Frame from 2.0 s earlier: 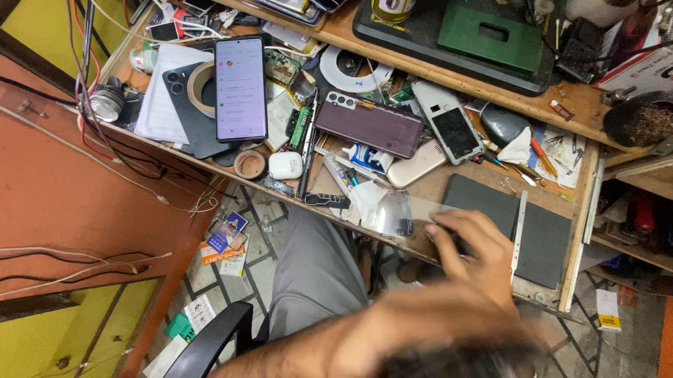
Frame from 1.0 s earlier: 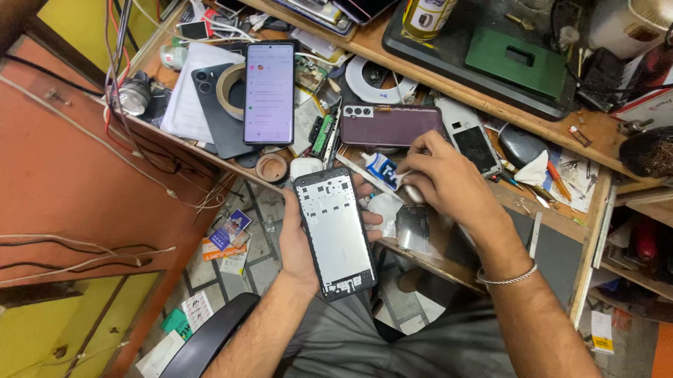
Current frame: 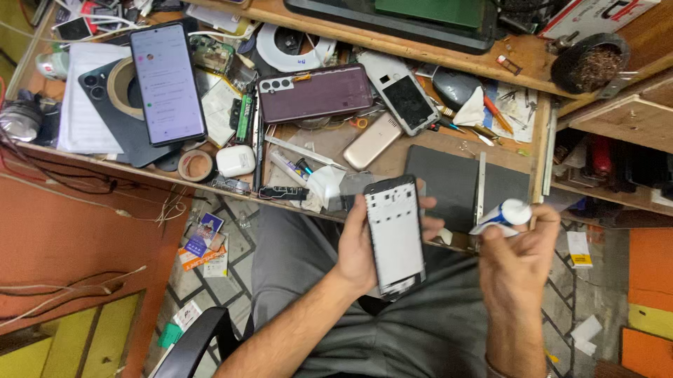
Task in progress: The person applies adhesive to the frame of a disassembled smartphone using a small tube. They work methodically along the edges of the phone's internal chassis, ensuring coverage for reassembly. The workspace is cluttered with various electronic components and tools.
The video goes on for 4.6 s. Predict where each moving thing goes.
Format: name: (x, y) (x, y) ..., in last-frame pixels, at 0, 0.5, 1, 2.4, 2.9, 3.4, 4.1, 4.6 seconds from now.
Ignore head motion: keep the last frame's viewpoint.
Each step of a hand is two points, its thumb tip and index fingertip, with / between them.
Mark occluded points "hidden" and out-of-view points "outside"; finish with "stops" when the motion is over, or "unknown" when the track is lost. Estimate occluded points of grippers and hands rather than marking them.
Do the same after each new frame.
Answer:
disassembled phone chassis: (395, 237) (418, 236) stops
blue and white glue tube: (502, 217) (498, 225) (478, 221) (452, 206) (453, 206) (453, 204) (460, 203) (460, 201)
left hand: (356, 193)/(419, 186) (379, 185)/(441, 184) (384, 183)/(449, 183) (383, 189)/(442, 184) stops
right hand: (494, 230)/(523, 212) (474, 232)/(481, 209) (463, 219)/(469, 206) (442, 205)/(443, 199) (448, 205)/(446, 200) (444, 200)/(444, 199) (449, 200)/(449, 199) (451, 199)/(450, 198)

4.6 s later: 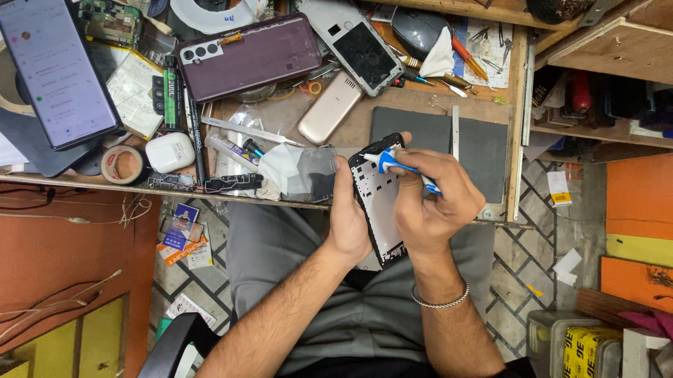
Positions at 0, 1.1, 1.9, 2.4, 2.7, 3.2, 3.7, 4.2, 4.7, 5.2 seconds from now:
blue and white glue tube: (400, 167) (408, 166) (415, 164) (419, 162) (421, 160) (424, 158) (430, 156) (434, 155) stops
right hand: (408, 156)/(405, 155) (415, 155)/(413, 154) (416, 150)/(418, 150) (423, 148)/(421, 147) (427, 147)/(423, 146) (428, 145)/(425, 144) (437, 143)/(434, 142) (435, 143)/(436, 141) (439, 143)/(440, 143) (442, 146)/(442, 145)

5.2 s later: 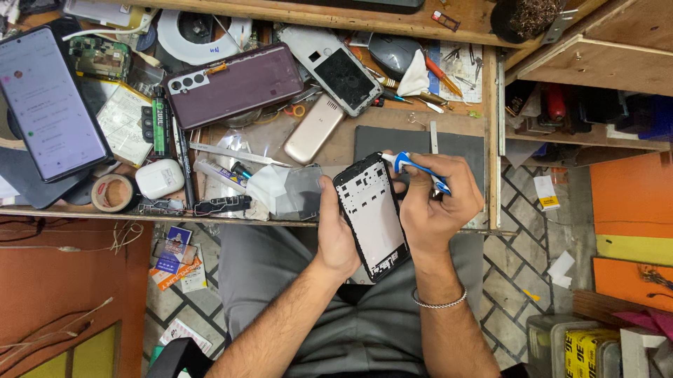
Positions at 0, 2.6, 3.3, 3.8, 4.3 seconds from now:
disassembled phone chassis: (372, 216) hidden (385, 118) (390, 113) (385, 119)
blue and white glue tube: (416, 168) hidden (439, 106) (442, 101) (439, 106)
dark smartphone with working screen: (50, 102) (50, 102) (50, 102) (50, 102) (30, 80)
left hand: (319, 177)/(387, 167) outside outside outside (66, 119)/outside
right hand: (419, 160)/(419, 160) (418, 76)/(406, 60) (450, 97)/(438, 92) (450, 93)/(437, 88) (446, 99)/(441, 88)

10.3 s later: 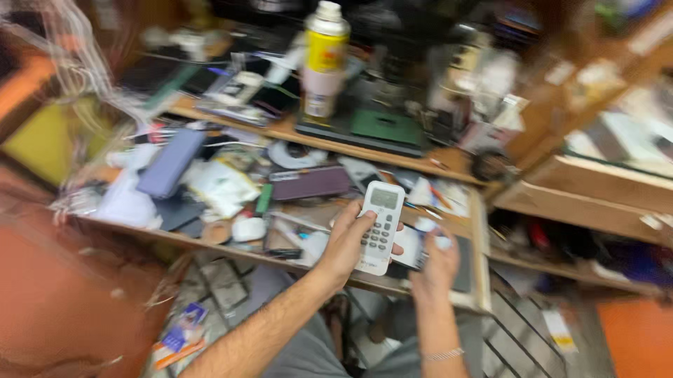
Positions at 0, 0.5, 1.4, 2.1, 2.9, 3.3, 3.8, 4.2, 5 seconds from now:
disassembled phone chassis: (408, 248) (355, 230) hidden (391, 236) (386, 254) stops
blue and white glue tube: (432, 232) (445, 242) (449, 229) (437, 225) (435, 240) (379, 251) (375, 248) stops
white remote control: (379, 228) (438, 238) (411, 235) (131, 189) (152, 198) (152, 198) hidden hidden hidden
left hand: (357, 215)/(368, 205) (422, 221)/(436, 206) (428, 261)/(398, 191) (141, 200)/(112, 176) (366, 254)/(370, 242) stops
right hand: (434, 231)/(436, 225) (425, 236)/(428, 225) (438, 215)/(432, 206) (432, 222)/(435, 218) (434, 234)/(437, 230) (380, 250)/(378, 238) (373, 243)/(373, 235) stops

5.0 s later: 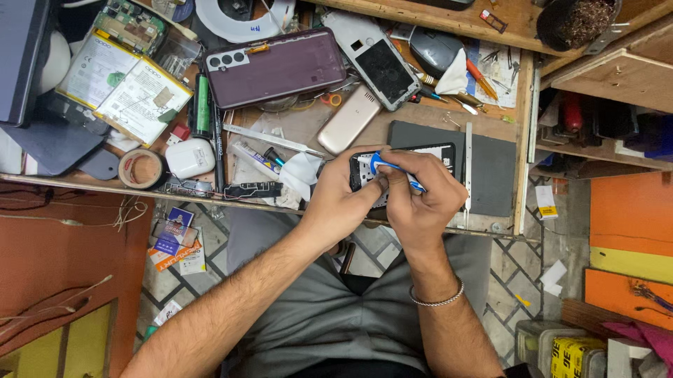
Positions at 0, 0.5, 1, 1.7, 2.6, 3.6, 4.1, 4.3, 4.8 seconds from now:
blue and white glue tube: (394, 171) (394, 169) (396, 169) (400, 169) (409, 167) (424, 167) (429, 166) (432, 166) (438, 164)
right hand: (394, 160)/(391, 151) (394, 159)/(390, 151) (396, 161)/(392, 150) (397, 157)/(395, 148) (411, 158)/(407, 150) (420, 155)/(421, 150) (427, 155)/(426, 149) (430, 155)/(430, 149) (436, 153)/(437, 148)

